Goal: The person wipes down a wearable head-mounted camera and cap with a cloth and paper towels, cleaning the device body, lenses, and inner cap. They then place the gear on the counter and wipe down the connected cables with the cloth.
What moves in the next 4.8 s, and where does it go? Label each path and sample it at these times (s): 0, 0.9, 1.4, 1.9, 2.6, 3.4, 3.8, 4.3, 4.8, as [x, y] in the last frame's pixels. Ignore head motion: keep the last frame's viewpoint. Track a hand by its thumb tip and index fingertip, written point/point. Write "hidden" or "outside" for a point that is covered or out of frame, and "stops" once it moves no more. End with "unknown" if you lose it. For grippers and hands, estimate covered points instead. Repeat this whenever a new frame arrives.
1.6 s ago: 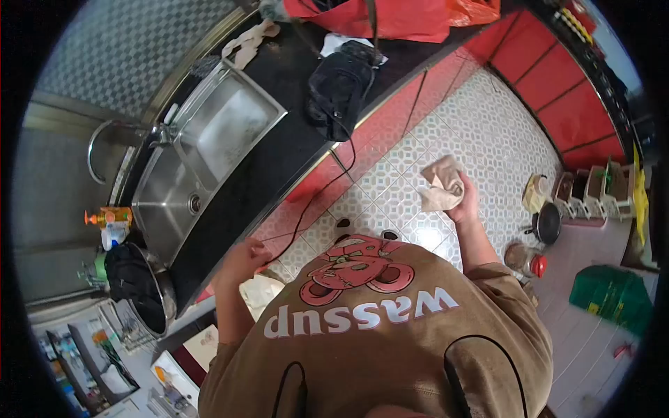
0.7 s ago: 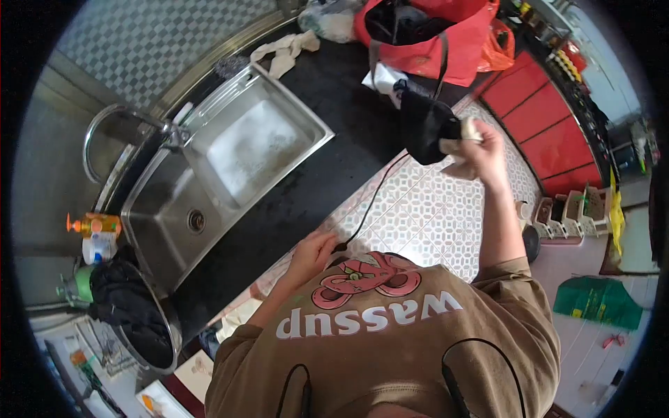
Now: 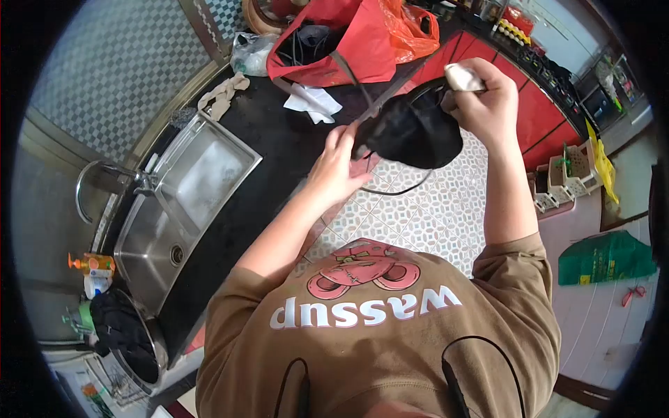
black cap with mounted camera and cable: [413, 131] [442, 109] [443, 126] [423, 121] [416, 151] [388, 142] [417, 149] [395, 147] [386, 142]
beige wiping cloth: [462, 79] [497, 55] [500, 78] [502, 96] [443, 94] [502, 125] [408, 120] [406, 132] [408, 143]
left hand: [367, 177]/[358, 120] [408, 151]/[411, 127] [460, 99]/[471, 98] [408, 72]/[445, 85] [352, 99]/[425, 112] [371, 109]/[412, 108] [392, 124]/[426, 115] [395, 111]/[427, 112] [402, 113]/[434, 116]
right hand: [453, 83]/[448, 76] [496, 65]/[482, 49] [463, 62]/[458, 71] [534, 84]/[520, 75] [451, 93]/[443, 89] [530, 138]/[519, 115] [410, 158]/[409, 132] [447, 149]/[438, 128] [426, 149]/[421, 132]

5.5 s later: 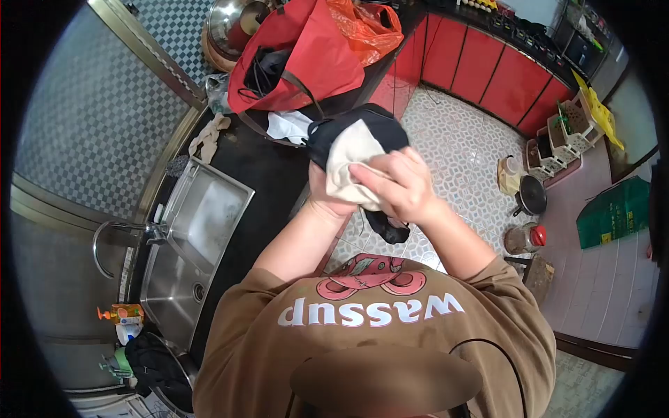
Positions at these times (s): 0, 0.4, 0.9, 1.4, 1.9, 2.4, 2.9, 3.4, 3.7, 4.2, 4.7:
black cap with mounted camera and cable: [361, 141] [349, 160] [350, 155] [352, 158] [351, 166] [349, 155] [350, 167] [356, 165] [358, 160] [352, 171] [352, 168]
beige wiping cloth: [352, 162] [388, 143] [414, 121] [335, 165] [400, 128] [393, 183] [389, 187] [417, 209] [467, 135] [388, 216] [415, 218]
left hand: [331, 129]/[367, 120] [334, 127]/[366, 124] [332, 128]/[364, 117] [346, 148]/[373, 135] [345, 153]/[375, 130] [384, 180]/[379, 148] [329, 142]/[342, 136] [323, 145]/[348, 132] [330, 142]/[371, 125] [356, 156]/[382, 147] [345, 151]/[374, 141]
right hand: [392, 164]/[383, 143] [398, 155]/[391, 127] [418, 138]/[420, 113] [370, 166]/[350, 151] [410, 127]/[412, 105] [375, 193]/[385, 182] [381, 188]/[380, 180] [413, 201]/[411, 197] [489, 134]/[478, 122] [406, 198]/[381, 172] [414, 236]/[400, 216]

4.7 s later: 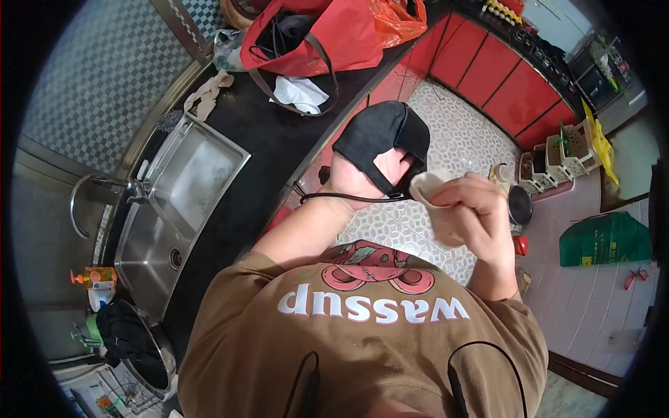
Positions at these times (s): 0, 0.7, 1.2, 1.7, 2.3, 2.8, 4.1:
black cap with mounted camera and cable: [382, 138] [388, 158] [384, 147] [381, 145] [418, 144] [386, 143] [382, 157]
beige wiping cloth: [439, 204] [410, 192] [405, 176] [418, 217] [412, 200] [407, 184] [403, 187]
left hand: [377, 118]/[411, 114] [388, 204]/[397, 204] [395, 185]/[409, 192] [363, 119]/[399, 113] [388, 121]/[429, 123] [383, 128]/[420, 130] [357, 135]/[391, 132]
right hand: [434, 223]/[424, 198] [406, 156]/[410, 144] [415, 146]/[421, 135] [424, 200]/[433, 191] [373, 159]/[354, 137] [424, 208]/[410, 196] [412, 201]/[399, 185]

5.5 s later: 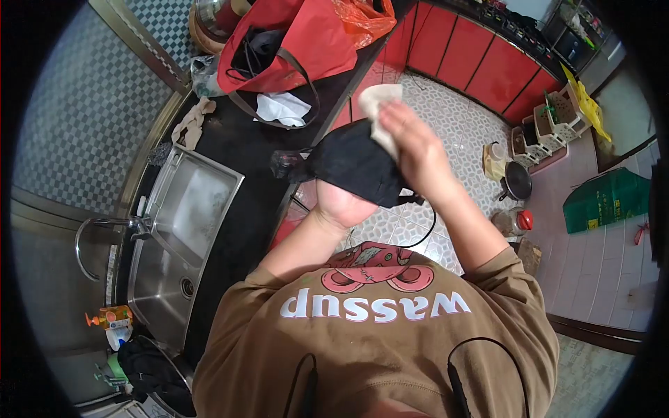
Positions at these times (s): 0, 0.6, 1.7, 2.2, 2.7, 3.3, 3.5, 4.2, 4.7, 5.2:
black cap with mounted camera and cable: [353, 162] [347, 157] [358, 161] [378, 169] [382, 173] [364, 178] [410, 181] [462, 155] [482, 143] [457, 196]
beige wiping cloth: [380, 113] [375, 116] [387, 184] [443, 292] [458, 330] [502, 273] [506, 268] [508, 230] [483, 113] [456, 172]
left hand: [346, 135]/[383, 119] [345, 145]/[373, 133] [371, 154]/[383, 157] [393, 176]/[404, 157] [387, 176]/[391, 158] [366, 180]/[353, 155] [402, 190]/[417, 169] [462, 149]/[453, 138] [487, 131]/[477, 122] [463, 179]/[453, 171]
right hand: [395, 142]/[381, 115] [379, 171]/[364, 147] [376, 208]/[373, 199] [429, 279]/[429, 268] [464, 311]/[459, 316] [515, 270]/[509, 268] [518, 266]/[511, 263] [514, 218]/[505, 220] [491, 128]/[484, 123] [464, 178]/[458, 176]

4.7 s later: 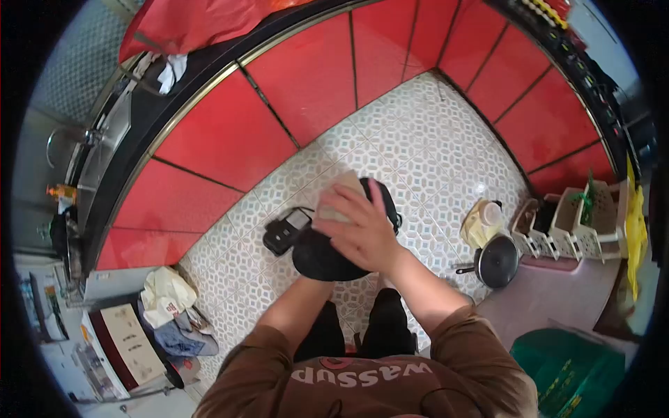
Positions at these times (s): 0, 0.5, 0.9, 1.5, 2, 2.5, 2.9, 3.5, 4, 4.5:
black cap with mounted camera and cable: [329, 240] [298, 275] [307, 323] [326, 362] [295, 346] [319, 377] [315, 352] [319, 337] [319, 347] [310, 361]
beige wiping cloth: [341, 196] [290, 251] [296, 340] [360, 343] [320, 348] [349, 393] [320, 360] [320, 350] [318, 372] [329, 358]
left hand: [360, 225]/[354, 199] [318, 260]/[310, 242] [335, 319]/[325, 301] [361, 353]/[359, 347] [302, 339]/[302, 328] [349, 372]/[351, 372] [339, 350]/[339, 342] [331, 338]/[330, 328] [336, 349]/[337, 343] [337, 355]/[332, 355]
right hand: [342, 231]/[323, 218] [302, 263]/[290, 257] [316, 342]/[301, 343] [368, 339]/[359, 345] [331, 358]/[324, 360] [358, 390]/[345, 398] [342, 365]/[329, 373] [341, 353]/[327, 358] [334, 366]/[318, 373] [349, 357]/[335, 364]

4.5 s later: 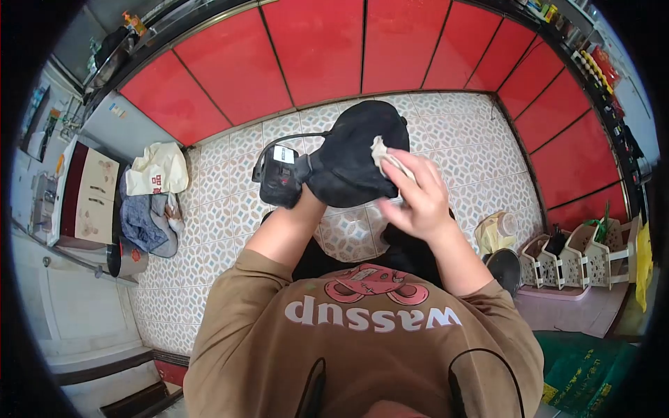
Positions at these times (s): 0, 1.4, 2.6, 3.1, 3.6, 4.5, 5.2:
black cap with mounted camera and cable: [350, 157] [366, 141] [383, 153] [379, 202] [383, 202] [389, 210] [373, 158]
beige wiping cloth: [384, 157] [380, 163] [381, 170] [385, 174] [389, 165] [449, 165] [431, 184]
left hand: [391, 169]/[396, 140] [335, 148]/[384, 135] [325, 153]/[383, 159] [377, 223]/[400, 183] [375, 226]/[399, 195] [342, 211]/[389, 180] [393, 194]/[409, 172]
right hand: [406, 181]/[393, 159] [397, 198]/[381, 178] [382, 218]/[357, 199] [406, 188]/[393, 178] [406, 186]/[395, 175] [456, 151]/[451, 132] [425, 153]/[425, 119]

